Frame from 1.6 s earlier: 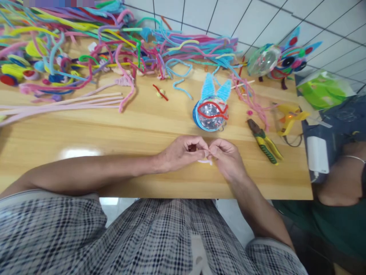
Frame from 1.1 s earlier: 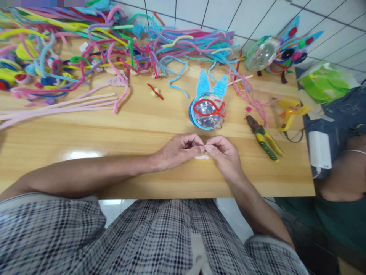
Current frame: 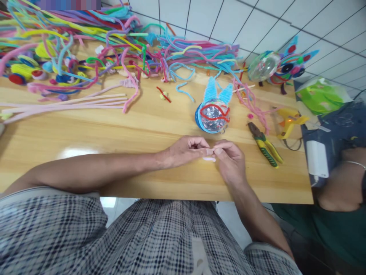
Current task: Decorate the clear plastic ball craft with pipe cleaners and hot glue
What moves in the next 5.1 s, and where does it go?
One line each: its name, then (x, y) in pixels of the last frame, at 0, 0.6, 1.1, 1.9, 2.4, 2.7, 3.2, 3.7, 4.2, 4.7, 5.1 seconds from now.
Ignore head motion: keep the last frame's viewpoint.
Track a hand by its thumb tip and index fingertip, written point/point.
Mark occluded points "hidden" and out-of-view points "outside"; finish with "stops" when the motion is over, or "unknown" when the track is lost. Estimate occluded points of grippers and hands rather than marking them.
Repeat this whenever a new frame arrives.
short light pink pipe cleaner: (208, 157) (209, 158) (210, 155) (209, 155) (209, 157) (207, 153) (209, 151) (208, 149) (204, 156) (209, 151) (229, 138)
left hand: (218, 156)/(209, 155) (210, 157)/(205, 160) (213, 156)/(206, 158) (213, 161)/(205, 165) (208, 160)/(204, 167) (209, 155)/(204, 162) (209, 154)/(199, 160) (207, 153)/(198, 161) (214, 153)/(204, 157) (215, 149)/(205, 149) (206, 131)/(194, 108)
right hand: (214, 148)/(214, 149) (218, 145)/(218, 148) (210, 148)/(212, 147) (213, 148)/(212, 149) (211, 149)/(211, 152) (212, 147)/(212, 147) (211, 147)/(212, 148) (212, 149)/(212, 151) (212, 149)/(211, 147) (208, 151)/(209, 150) (228, 138)/(227, 138)

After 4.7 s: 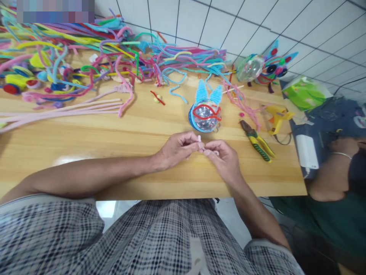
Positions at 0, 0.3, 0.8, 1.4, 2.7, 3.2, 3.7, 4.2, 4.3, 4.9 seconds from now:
short light pink pipe cleaner: (204, 149) (222, 136) (229, 124) (230, 128) (201, 142) (201, 144) (202, 141) (201, 146) stops
clear plastic ball craft with blue ears: (205, 115) (206, 116) (208, 116) (212, 121) (199, 107) stops
left hand: (208, 146)/(199, 148) (199, 130)/(187, 109) (209, 132)/(202, 104) (216, 141)/(208, 108) (207, 134)/(196, 143) (205, 140)/(194, 145) (205, 143)/(195, 145) (206, 148)/(192, 150) (205, 146)/(193, 149) (201, 147)/(198, 148)
right hand: (202, 149)/(203, 148) (220, 135)/(219, 136) (228, 125)/(226, 126) (231, 133)/(229, 130) (207, 143)/(200, 145) (207, 142)/(204, 139) (206, 142)/(202, 136) (201, 146)/(201, 149) (201, 146)/(202, 148) (201, 142)/(200, 143)

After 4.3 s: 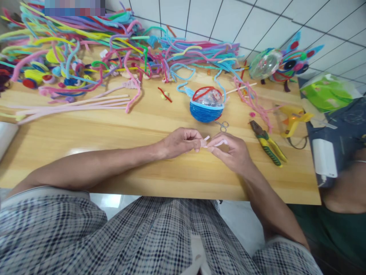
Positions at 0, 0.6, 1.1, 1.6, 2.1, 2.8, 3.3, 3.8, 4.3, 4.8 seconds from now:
short light pink pipe cleaner: (208, 145) (206, 144) (211, 151) (208, 150) (223, 123) (227, 134) (217, 133) (219, 136) (222, 137) (220, 134)
clear plastic ball craft with blue ears: (207, 105) (207, 105) (207, 105) (207, 105) (207, 106) (217, 123) (217, 127) (220, 129) stops
left hand: (211, 147)/(198, 149) (207, 147)/(204, 148) (207, 148)/(203, 151) (206, 147)/(200, 151) (198, 110)/(187, 96) (219, 140)/(218, 111) (220, 144)/(225, 117) (218, 136)/(225, 125) (218, 134)/(223, 121) (218, 133)/(224, 121)
right hand: (208, 146)/(208, 148) (207, 142)/(207, 143) (206, 144)/(208, 145) (209, 141)/(209, 144) (226, 115)/(229, 119) (234, 128)/(234, 128) (225, 127)/(226, 128) (224, 128)/(226, 131) (235, 129)/(235, 125) (225, 136)/(223, 128)

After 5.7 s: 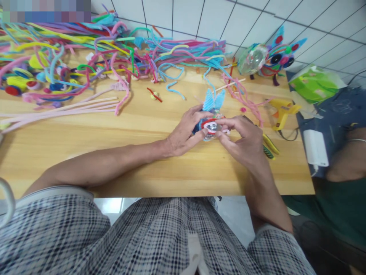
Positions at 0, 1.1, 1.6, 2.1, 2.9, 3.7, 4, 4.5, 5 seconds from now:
short light pink pipe cleaner: (209, 129) (215, 125) (208, 137) (206, 137) (203, 142) (203, 136) (207, 144) (210, 142) (207, 135)
clear plastic ball craft with blue ears: (209, 125) (196, 101) stops
left hand: (208, 134)/(215, 118) (222, 121)/(207, 128) (211, 132)/(204, 135) (210, 130)/(202, 137) (207, 136)/(199, 140) (213, 137)/(199, 142) (214, 143)/(200, 145) (214, 140)/(200, 143) (210, 134)/(200, 140)
right hand: (218, 130)/(212, 124) (224, 135)/(226, 120) (213, 130)/(208, 129) (210, 129)/(205, 131) (213, 134)/(206, 136) (207, 133)/(203, 134) (210, 136)/(203, 138) (205, 134)/(206, 132) (200, 136)/(205, 130)

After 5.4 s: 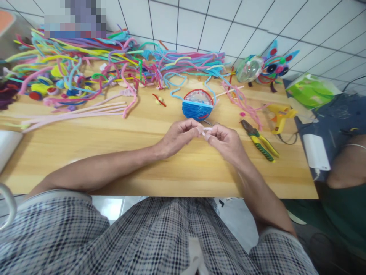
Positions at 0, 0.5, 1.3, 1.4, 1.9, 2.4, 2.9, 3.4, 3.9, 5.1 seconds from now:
right hand: (203, 137)/(209, 140) (203, 134)/(205, 132) (205, 130)/(206, 133) (203, 130)/(203, 133) (200, 132)/(205, 136) (202, 131)/(205, 135) (206, 131)/(205, 138) (204, 131)/(205, 136) stops

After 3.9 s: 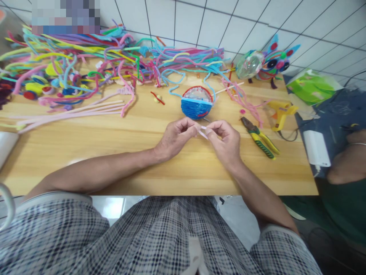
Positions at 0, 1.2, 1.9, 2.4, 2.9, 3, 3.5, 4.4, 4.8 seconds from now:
short light pink pipe cleaner: (201, 131) (201, 130) (199, 126) (200, 127) (200, 127) (200, 126) (200, 124) (205, 138) (205, 138)
clear plastic ball craft with blue ears: (197, 103) (197, 103) (197, 103) (197, 103) (197, 103) (197, 103) (197, 103) (196, 103) (200, 113)
left hand: (204, 127)/(194, 134) (201, 126)/(194, 133) (208, 129)/(194, 136) (206, 128)/(197, 134) (203, 123)/(200, 128) (203, 122)/(200, 127) (204, 122)/(200, 129) (193, 97)/(184, 88) (205, 125)/(192, 101)
right hand: (204, 128)/(207, 131) (205, 128)/(207, 132) (200, 131)/(204, 132) (201, 130)/(207, 122) (201, 128)/(206, 120) (201, 128)/(206, 120) (205, 126)/(211, 121) (269, 127)/(270, 134) (272, 124)/(284, 123)

